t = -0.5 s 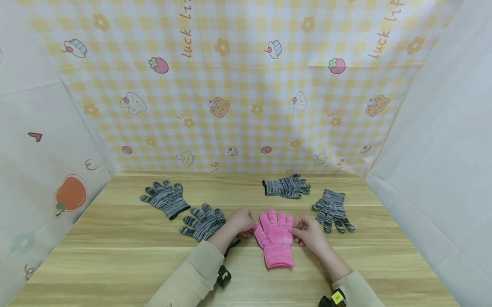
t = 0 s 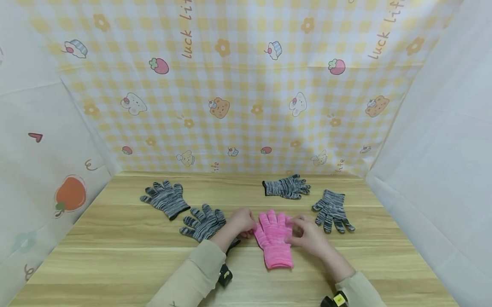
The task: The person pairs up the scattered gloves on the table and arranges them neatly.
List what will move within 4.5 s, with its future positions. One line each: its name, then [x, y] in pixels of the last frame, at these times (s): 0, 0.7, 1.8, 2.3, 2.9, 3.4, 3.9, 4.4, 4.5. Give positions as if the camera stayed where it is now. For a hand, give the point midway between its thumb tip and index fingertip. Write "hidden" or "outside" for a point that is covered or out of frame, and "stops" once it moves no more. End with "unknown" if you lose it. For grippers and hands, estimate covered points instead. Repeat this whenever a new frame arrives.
left hand: [251, 231] [254, 229] [249, 221] [229, 218] [197, 213] [184, 219] [180, 217] [189, 221] [190, 221]
right hand: [283, 233] [287, 234] [286, 223] [278, 214] [260, 211] [244, 215] [235, 220] [231, 224] [231, 225]

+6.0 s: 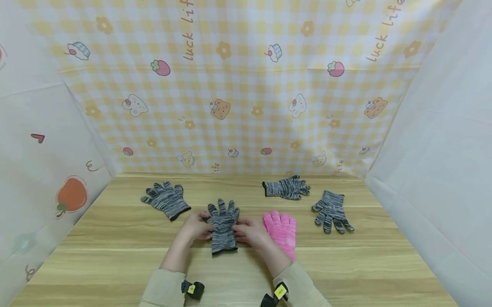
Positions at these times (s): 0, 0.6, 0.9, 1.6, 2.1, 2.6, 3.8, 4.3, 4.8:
left hand: [208, 224] [212, 218] [213, 216] [215, 218] [217, 223] [218, 219] [214, 216] stops
right hand: [232, 225] [230, 227] [234, 224] [238, 218] [237, 215] [233, 217] [225, 228] [238, 224] [236, 223]

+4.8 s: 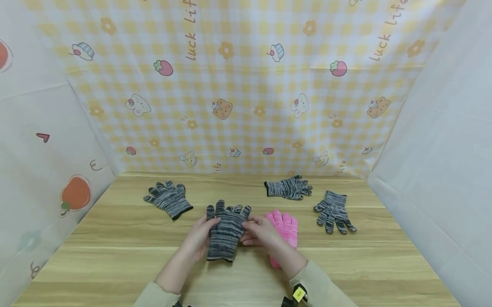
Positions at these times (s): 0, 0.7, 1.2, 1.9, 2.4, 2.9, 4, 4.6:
gray striped knit glove: [227, 232] [230, 238] [230, 240] [228, 241] [231, 241] [231, 241] [224, 239] [224, 239]
left hand: [215, 217] [218, 229] [214, 230] [215, 234] [217, 240] [216, 239] [180, 205] [153, 197]
right hand: [238, 223] [244, 227] [245, 227] [233, 236] [235, 245] [237, 246] [216, 212] [202, 201]

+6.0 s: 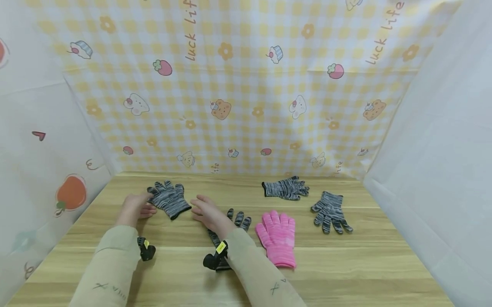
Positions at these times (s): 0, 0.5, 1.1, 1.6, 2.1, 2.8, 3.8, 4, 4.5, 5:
gray striped knit glove: [170, 199] [171, 198] [173, 196] [172, 196] [172, 197] [179, 196] [182, 201] [183, 201] [187, 202] [196, 205]
left hand: [142, 201] [147, 201] [156, 202] [160, 204] [160, 205] [166, 199] [169, 203] [169, 202] [169, 204] [178, 210]
right hand: [190, 199] [187, 200] [185, 202] [184, 202] [184, 203] [186, 203] [187, 198] [189, 198] [192, 199] [200, 200]

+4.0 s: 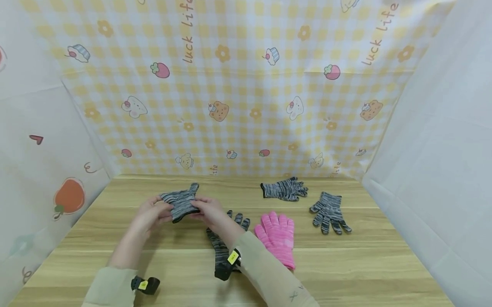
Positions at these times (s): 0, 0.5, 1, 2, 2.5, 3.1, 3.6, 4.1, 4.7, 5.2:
gray striped knit glove: [181, 202] [185, 204] [195, 207] [211, 217] [213, 213] [213, 219] [212, 220] [211, 223] [218, 225] [222, 228]
left hand: [167, 204] [167, 207] [176, 212] [192, 211] [200, 213] [205, 218] [201, 217] [201, 216] [208, 216] [210, 221]
right hand: [188, 200] [190, 201] [198, 201] [209, 212] [205, 225] [203, 238] [202, 238] [220, 224] [231, 217] [234, 221]

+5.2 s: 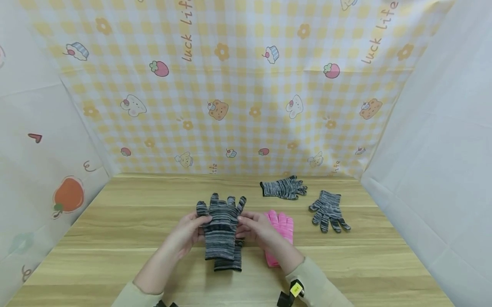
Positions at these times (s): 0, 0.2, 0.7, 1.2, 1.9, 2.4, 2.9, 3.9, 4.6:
gray striped knit glove: [221, 227] [223, 231] [226, 236] stops
left hand: [210, 220] [211, 225] [215, 223] [217, 226] [218, 227] [217, 228] [206, 226] stops
right hand: [233, 220] [233, 222] [235, 231] [236, 232] [237, 231] [238, 229] [245, 220] [217, 270] [220, 270]

